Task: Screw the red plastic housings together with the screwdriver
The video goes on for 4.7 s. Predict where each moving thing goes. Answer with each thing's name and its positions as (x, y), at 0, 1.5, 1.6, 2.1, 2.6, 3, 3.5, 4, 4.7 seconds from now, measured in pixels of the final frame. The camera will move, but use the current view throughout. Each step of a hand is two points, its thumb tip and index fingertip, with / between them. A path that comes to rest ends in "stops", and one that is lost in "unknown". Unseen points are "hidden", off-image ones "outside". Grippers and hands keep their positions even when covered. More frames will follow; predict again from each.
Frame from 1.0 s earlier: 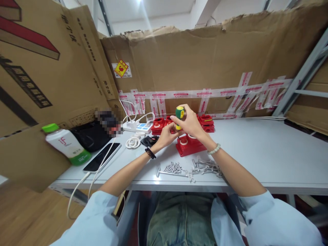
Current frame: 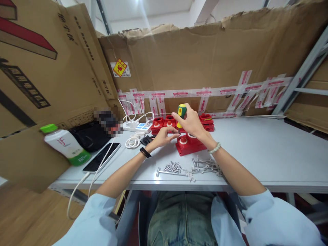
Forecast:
green and yellow screwdriver: (181, 118) (210, 108) (219, 103) (206, 120) (207, 126) (204, 127) (160, 123) (150, 131) (193, 125)
red plastic housing cover: (191, 142) (192, 141) (192, 140) (192, 140) (176, 121) (171, 116) (153, 105) (152, 102) (167, 108)
white plastic ring: (193, 135) (193, 135) (193, 135) (195, 133) (178, 115) (171, 109) (152, 97) (149, 95) (163, 102)
black plastic plate: hidden hidden hidden hidden (195, 137) (196, 136) (155, 133) (150, 140) hidden
left hand: (181, 135)/(179, 135) (183, 148)/(182, 146) (184, 141)/(184, 137) (194, 149)/(190, 130) (178, 127)/(172, 116) (172, 123)/(165, 110) (157, 111)/(148, 102) (156, 109)/(145, 101) (168, 116)/(158, 101)
right hand: (172, 114)/(179, 112) (203, 99)/(206, 98) (209, 97)/(210, 98) (196, 124)/(197, 119) (195, 133)/(201, 131) (194, 133)/(198, 134) (154, 130)/(157, 129) (146, 138)/(149, 138) (172, 117)/(174, 111)

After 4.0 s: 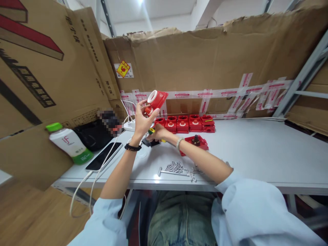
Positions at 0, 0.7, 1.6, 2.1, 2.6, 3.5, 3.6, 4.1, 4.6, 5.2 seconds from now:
green and yellow screwdriver: (152, 131) (194, 126) (207, 128) (194, 132) (207, 123) (208, 122) (206, 124) (206, 126) (202, 128) (203, 126)
red plastic housing cover: (155, 103) (169, 109) (192, 127) (181, 132) (194, 123) (195, 121) (192, 123) (192, 124) (189, 127) (192, 123)
white plastic ring: (152, 96) (166, 103) (185, 120) (174, 130) (186, 123) (186, 120) (184, 122) (183, 124) (181, 124) (140, 131)
left hand: (159, 110)/(148, 102) (171, 117)/(160, 102) (186, 123)/(187, 112) (179, 118)/(172, 133) (186, 132)/(186, 115) (185, 126)/(183, 126) (182, 122)/(179, 126) (182, 125)/(186, 122) (181, 122)/(182, 117) (144, 132)/(141, 128)
right hand: (148, 139)/(151, 138) (174, 118)/(176, 112) (191, 121)/(189, 117) (187, 136)/(176, 120) (188, 134)/(195, 107) (189, 132)/(197, 105) (186, 136)/(193, 108) (188, 135)/(194, 108) (185, 139)/(190, 112) (187, 133)/(193, 108)

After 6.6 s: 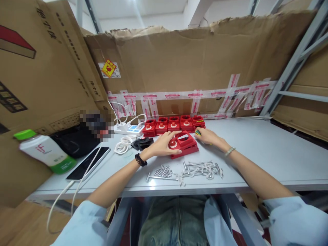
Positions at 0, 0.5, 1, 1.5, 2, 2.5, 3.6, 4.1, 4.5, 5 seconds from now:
green and yellow screwdriver: (201, 135) (197, 138) (197, 133) (199, 143) stops
red plastic housing cover: (182, 143) (182, 143) (182, 144) (181, 143) (182, 143) (180, 141) (193, 125) (193, 124) (189, 129) (187, 130)
white plastic ring: hidden hidden hidden hidden hidden hidden hidden hidden (124, 145) (153, 128)
left hand: (182, 152)/(183, 132) (183, 152)/(182, 133) (181, 155)/(181, 134) (179, 154)/(180, 134) (180, 152)/(181, 133) (178, 150)/(178, 130) (155, 136)/(156, 130) (134, 152)/(130, 149) (132, 142)/(129, 134) (156, 128)/(154, 123)
right hand: (196, 135)/(197, 134) (193, 136)/(195, 134) (194, 137)/(192, 133) (192, 130)/(190, 127) (195, 128)/(193, 126) (187, 141)/(183, 127) (193, 129)/(191, 123) (196, 120)/(187, 122) (191, 130)/(188, 124) (187, 139)/(186, 124)

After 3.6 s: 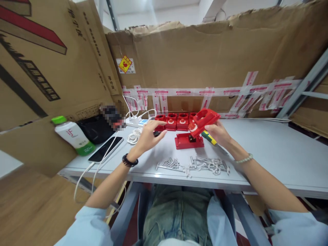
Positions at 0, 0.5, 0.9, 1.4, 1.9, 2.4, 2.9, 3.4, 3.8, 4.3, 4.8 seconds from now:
red plastic housing cover: (203, 122) (203, 121) (199, 126) (197, 126) stops
white plastic ring: hidden hidden (136, 136) (164, 122) (187, 126) stops
left hand: (165, 130)/(166, 124) (144, 143)/(141, 141) (143, 134)/(140, 127) (167, 122)/(165, 117) (189, 132)/(189, 118) (190, 133)/(190, 118) (190, 133)/(190, 113) (189, 134)/(192, 117) stops
right hand: (203, 125)/(201, 120) (207, 117)/(197, 119) (200, 127)/(198, 121) (196, 135)/(196, 120) (193, 141)/(195, 121) stops

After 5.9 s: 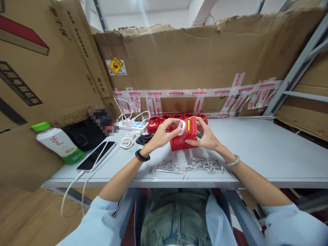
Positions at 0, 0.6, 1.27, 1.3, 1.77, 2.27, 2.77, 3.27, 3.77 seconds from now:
red plastic housing cover: (189, 129) (188, 130) (189, 129) (190, 129) (190, 129) (195, 138) (188, 127) (184, 133) (188, 125)
white plastic ring: (181, 128) (181, 129) (182, 129) (182, 129) (181, 128) (185, 133) (188, 121) (188, 127) (192, 121)
left hand: (181, 130)/(182, 120) (181, 130)/(183, 121) (182, 132)/(183, 123) (183, 134)/(184, 123) (182, 132)/(183, 121) (186, 142)/(191, 124) (185, 137)/(183, 116) (161, 141)/(160, 128) (146, 140)/(144, 135)
right hand: (186, 143)/(189, 121) (185, 144)/(188, 121) (185, 143)/(189, 121) (186, 143)/(189, 121) (185, 143)/(189, 120) (196, 128)/(186, 135) (191, 132)/(190, 119) (189, 136)/(188, 123) (191, 129)/(192, 119)

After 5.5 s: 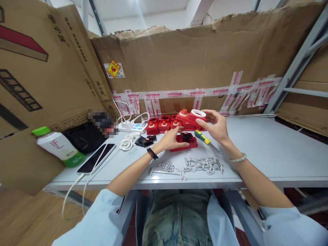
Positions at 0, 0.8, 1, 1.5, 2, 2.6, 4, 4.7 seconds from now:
red plastic housing cover: (191, 120) (190, 120) (190, 120) (190, 121) (189, 122) (190, 121) (181, 136) (182, 139)
white plastic ring: (198, 113) (198, 114) (198, 114) (196, 115) (195, 116) (197, 115) (183, 132) (185, 135)
left hand: (189, 144)/(187, 129) (187, 140)/(185, 138) (188, 139)/(186, 136) (135, 147)/(133, 145) (139, 146)/(134, 144) (187, 139)/(187, 131) (184, 145)/(184, 127) (186, 150)/(186, 133)
right hand: (195, 121)/(201, 113) (195, 121)/(200, 113) (195, 121)/(200, 114) (194, 122)/(198, 114) (193, 123)/(197, 115) (194, 122)/(199, 114) (185, 142)/(182, 134) (187, 144)/(182, 139)

